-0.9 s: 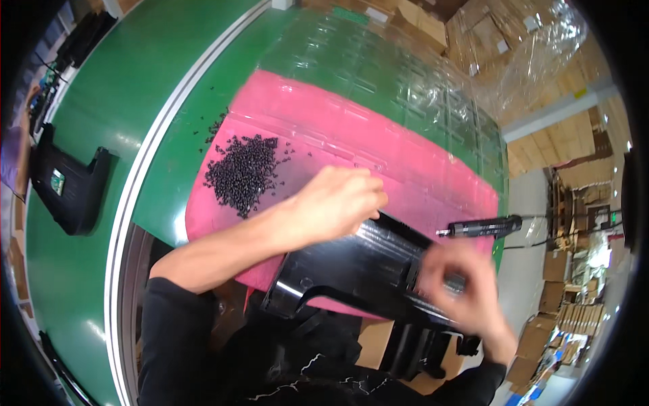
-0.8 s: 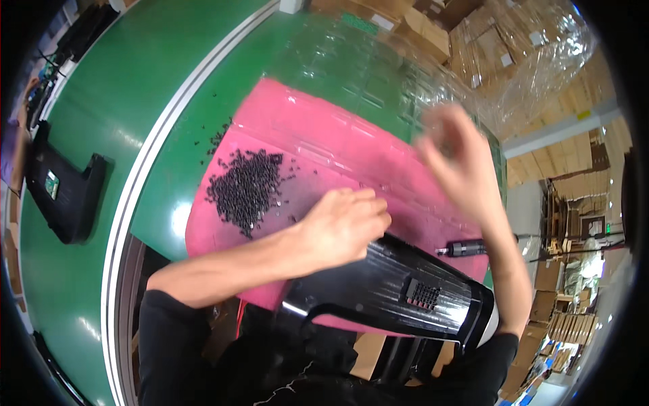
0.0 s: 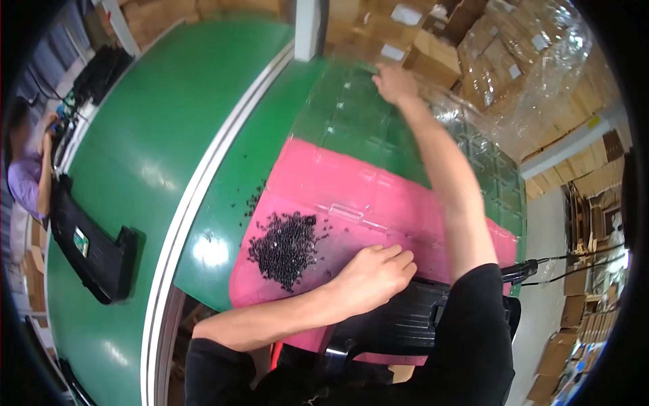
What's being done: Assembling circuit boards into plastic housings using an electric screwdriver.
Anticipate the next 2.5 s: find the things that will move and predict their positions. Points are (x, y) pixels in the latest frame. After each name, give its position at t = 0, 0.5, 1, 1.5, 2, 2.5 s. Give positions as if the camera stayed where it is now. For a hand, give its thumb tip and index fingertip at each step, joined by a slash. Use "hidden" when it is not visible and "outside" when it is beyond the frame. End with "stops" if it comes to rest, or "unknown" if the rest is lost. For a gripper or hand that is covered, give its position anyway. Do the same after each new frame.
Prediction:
green circuit board: (367, 69) (360, 57) (393, 199) (450, 280) (491, 297) (447, 307)
left hand: (396, 282)/(399, 276) (381, 272)/(381, 270) (418, 266)/(426, 209) (454, 305)/(463, 278) (465, 300)/(481, 263) (420, 314)/(434, 286)
right hand: (378, 78)/(382, 71) (375, 68)/(377, 67) (452, 251)/(448, 235) (480, 316)/(519, 286) (485, 316)/(511, 285) (453, 321)/(467, 295)

